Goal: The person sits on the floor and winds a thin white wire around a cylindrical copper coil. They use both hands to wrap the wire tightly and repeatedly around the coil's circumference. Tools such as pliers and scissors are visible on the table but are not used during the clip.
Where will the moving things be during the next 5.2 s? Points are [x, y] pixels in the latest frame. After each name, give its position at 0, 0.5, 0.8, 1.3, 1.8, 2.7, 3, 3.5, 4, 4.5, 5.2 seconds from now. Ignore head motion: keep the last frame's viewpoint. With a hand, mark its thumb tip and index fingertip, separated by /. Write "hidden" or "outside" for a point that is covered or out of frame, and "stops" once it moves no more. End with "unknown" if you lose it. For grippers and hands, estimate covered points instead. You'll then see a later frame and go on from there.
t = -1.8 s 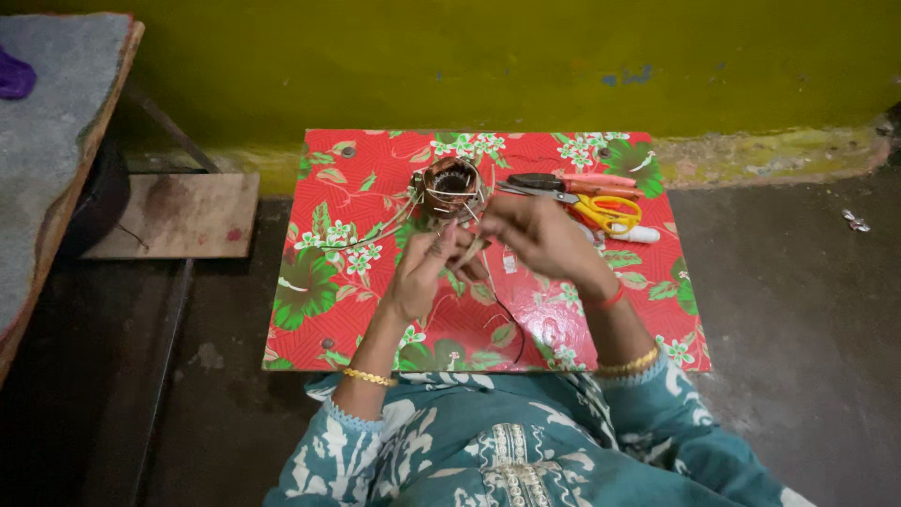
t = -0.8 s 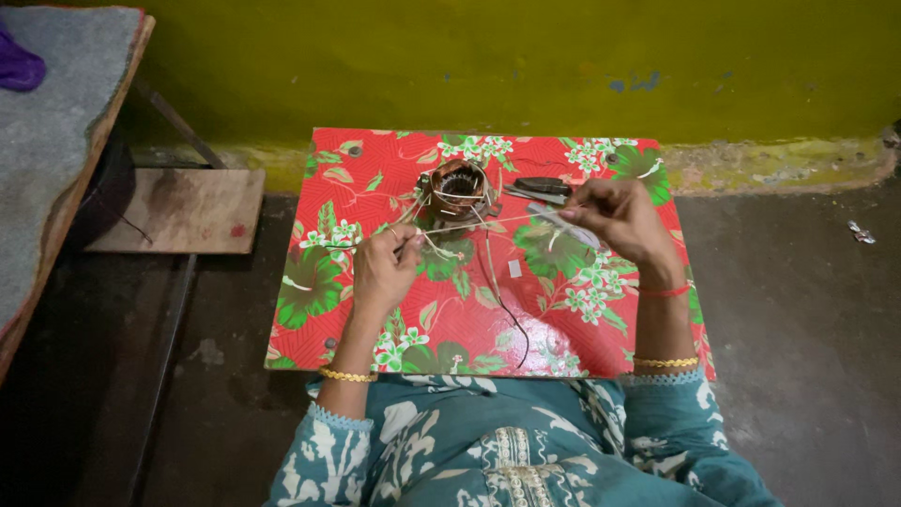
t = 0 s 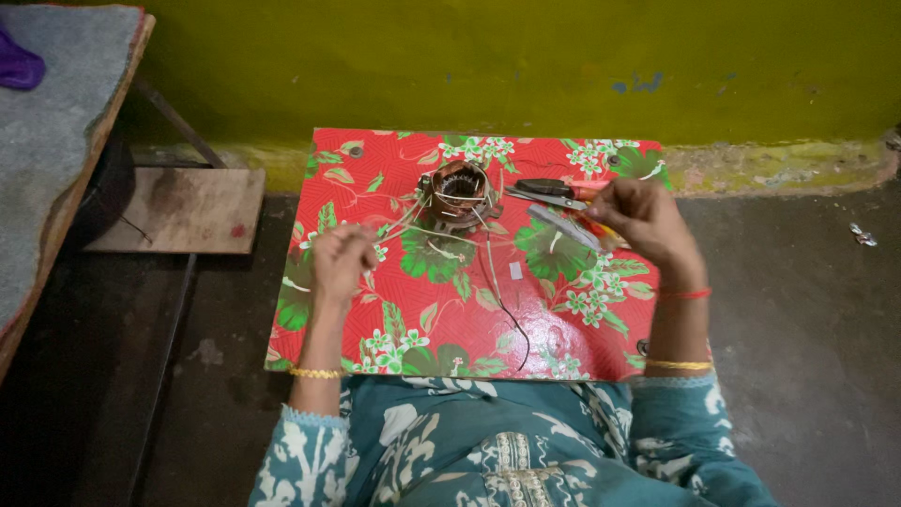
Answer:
thin off-white string bundle: [369, 238] [450, 227] [436, 209] [479, 255] [474, 256] [457, 220] [476, 257] [459, 219] [460, 245] stops
left hand: [370, 232]/[375, 234] [442, 224]/[454, 231] [440, 223]/[443, 202] [471, 263]/[488, 251] [471, 265]/[482, 259] [446, 224]/[463, 207] [464, 248]/[488, 250] [454, 222]/[471, 208] [458, 244]/[464, 251] [459, 249]/[460, 254] [449, 240]/[455, 235]
right hand: [588, 209]/[591, 211] [484, 235]/[473, 239] [458, 280]/[457, 280] [492, 235]/[499, 233] [481, 232]/[486, 236] [475, 270]/[471, 270] [505, 210]/[505, 214] [481, 263]/[486, 264] [524, 218]/[505, 217] [519, 216]/[518, 222] [479, 252]/[482, 249]

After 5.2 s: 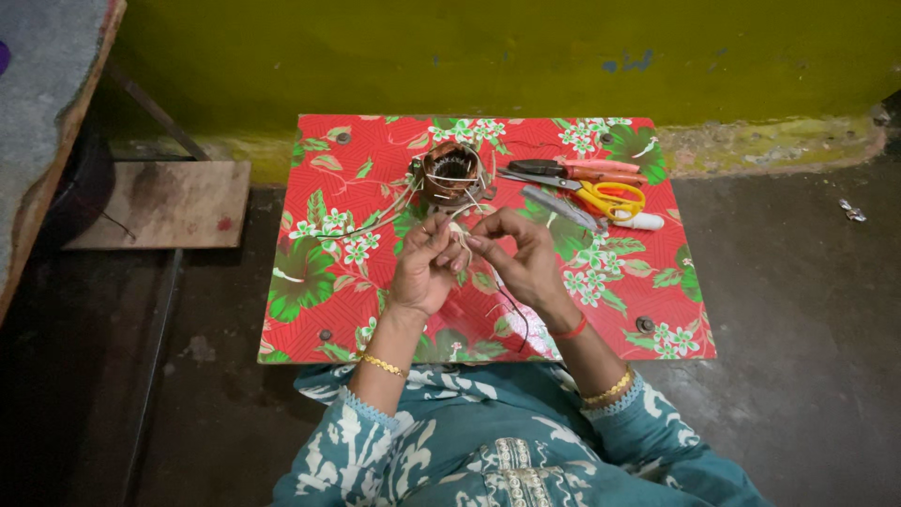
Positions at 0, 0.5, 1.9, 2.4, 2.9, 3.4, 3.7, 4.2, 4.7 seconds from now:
thin off-white string bundle: [456, 234] [446, 226] [451, 226] [474, 235] [457, 210] [485, 234] [465, 217] [461, 230] [460, 232]
left hand: [441, 230]/[448, 224] [435, 225]/[438, 231] [442, 223]/[454, 232] [470, 234]/[487, 238] [454, 221]/[467, 200] [483, 248]/[498, 235] [471, 240]/[472, 203] [465, 245]/[466, 218] [464, 245]/[468, 226]
right hand: [473, 241]/[476, 238] [503, 221]/[502, 227] [491, 232]/[490, 238] [506, 196]/[512, 210] [470, 275]/[474, 273] [490, 222]/[495, 236] [480, 261]/[482, 275] [504, 250]/[496, 232] [518, 207]/[514, 210]

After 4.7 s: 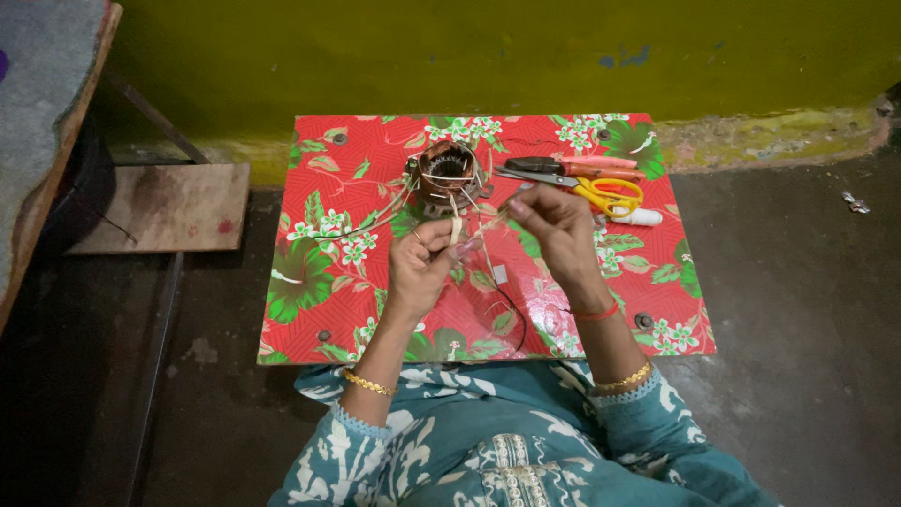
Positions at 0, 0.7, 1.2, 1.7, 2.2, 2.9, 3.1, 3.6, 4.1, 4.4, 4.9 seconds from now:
thin off-white string bundle: [456, 231] [443, 231] [449, 232] [450, 231] [458, 229] [466, 226] [467, 227] [449, 213] [447, 213] [446, 218] [438, 216]
left hand: [461, 243]/[464, 224] [449, 246]/[449, 224] [454, 249]/[456, 226] [461, 248]/[458, 226] [465, 243]/[464, 221] [472, 240]/[471, 223] [470, 240]/[472, 218] [456, 223]/[455, 207] [456, 225]/[454, 205] [457, 231]/[455, 213] [452, 225]/[446, 209]
right hand: [514, 205]/[510, 208] [610, 162]/[605, 168] [491, 241]/[485, 240] [500, 246]/[500, 244] [510, 230]/[511, 210] [488, 238]/[490, 231] [488, 236]/[489, 229] [500, 194]/[505, 192] [483, 227]/[477, 225] [491, 220]/[493, 225] [500, 211]/[504, 212]

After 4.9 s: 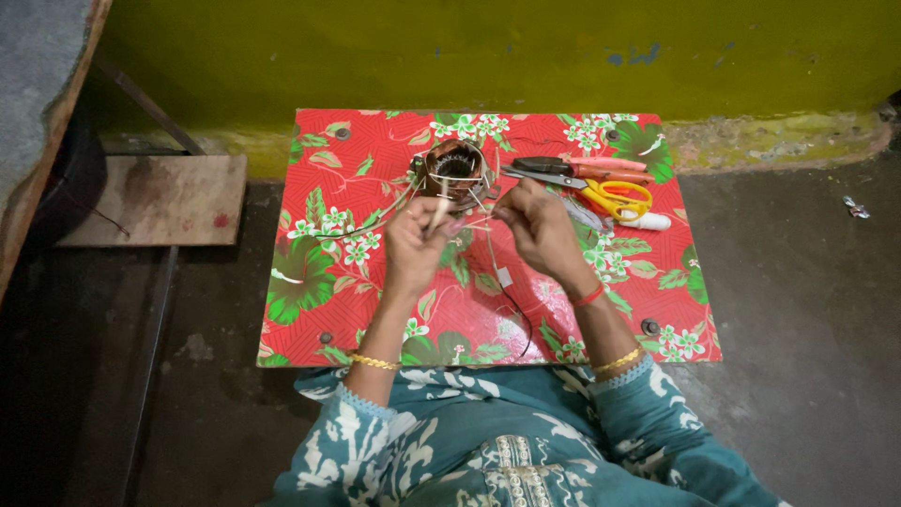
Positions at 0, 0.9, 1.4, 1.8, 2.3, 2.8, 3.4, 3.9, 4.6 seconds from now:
thin off-white string bundle: [439, 214] [444, 224] [455, 225] [464, 229] [459, 228] [456, 229] [455, 230] [451, 222] [450, 211]
left hand: [453, 223]/[448, 207] [467, 250]/[455, 219] [473, 239]/[468, 216] [479, 245]/[477, 226] [473, 246]/[469, 225] [471, 252]/[464, 227] [470, 250]/[464, 228] [460, 234]/[460, 221] [457, 223]/[456, 211]
right hand: [503, 210]/[507, 211] [506, 221]/[498, 216] [503, 219]/[498, 205] [491, 240]/[492, 230] [496, 227]/[504, 224] [507, 220]/[490, 220] [488, 235]/[491, 241] [507, 223]/[507, 229] [499, 210]/[501, 217]

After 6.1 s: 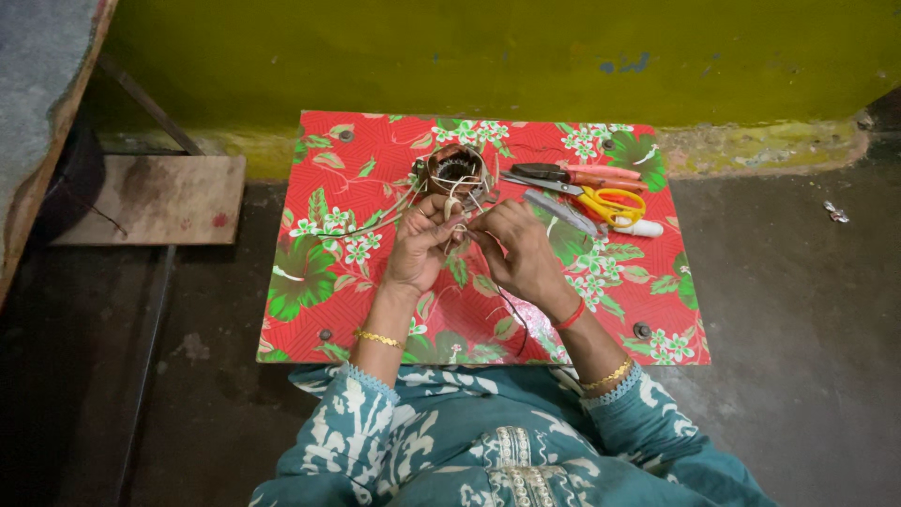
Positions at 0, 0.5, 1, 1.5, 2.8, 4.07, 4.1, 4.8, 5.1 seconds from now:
thin off-white string bundle: [450, 211] [452, 212] [449, 213] [449, 210] [397, 206] [395, 200] [393, 200] [428, 210] [462, 226]
left hand: [453, 221]/[452, 210] [455, 222]/[454, 209] [451, 227]/[449, 212] [451, 220]/[448, 206] [401, 217]/[398, 203] [404, 206]/[400, 195] [404, 207]/[399, 196] [428, 212]/[440, 203] [442, 217]/[472, 221]
right hand: [471, 237]/[475, 231] [476, 237]/[484, 232] [504, 213]/[500, 212] [457, 249]/[471, 245] [551, 204]/[549, 209] [594, 186]/[581, 198] [604, 183]/[590, 193] [669, 187]/[680, 182] [503, 250]/[514, 184]

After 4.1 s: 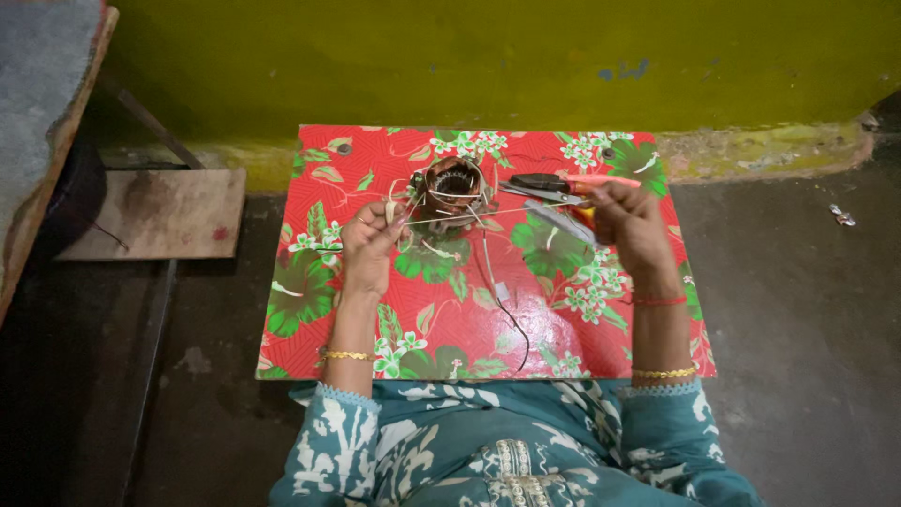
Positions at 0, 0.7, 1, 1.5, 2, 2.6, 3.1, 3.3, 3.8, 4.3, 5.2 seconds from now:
thin off-white string bundle: [390, 213] [425, 221] [458, 238] [453, 237] [478, 257] [473, 217] [492, 252] [482, 254] [484, 261] [481, 233] [491, 233]
left hand: [401, 219]/[396, 208] [425, 224]/[437, 215] [438, 229]/[468, 232] [441, 223]/[463, 226] [467, 248]/[493, 249] [471, 230]/[481, 214] [482, 260]/[494, 263] [476, 256]/[485, 265] [478, 256]/[486, 268] [478, 242]/[490, 222] [482, 252]/[497, 238]
right hand: [599, 192]/[585, 203] [665, 195]/[676, 190] [499, 261]/[509, 196] [498, 253]/[501, 265] [495, 227]/[498, 235] [472, 286]/[479, 285] [505, 223]/[516, 224] [498, 225]/[502, 221] [494, 250]/[485, 246] [502, 249]/[489, 244] [502, 244]/[504, 241]

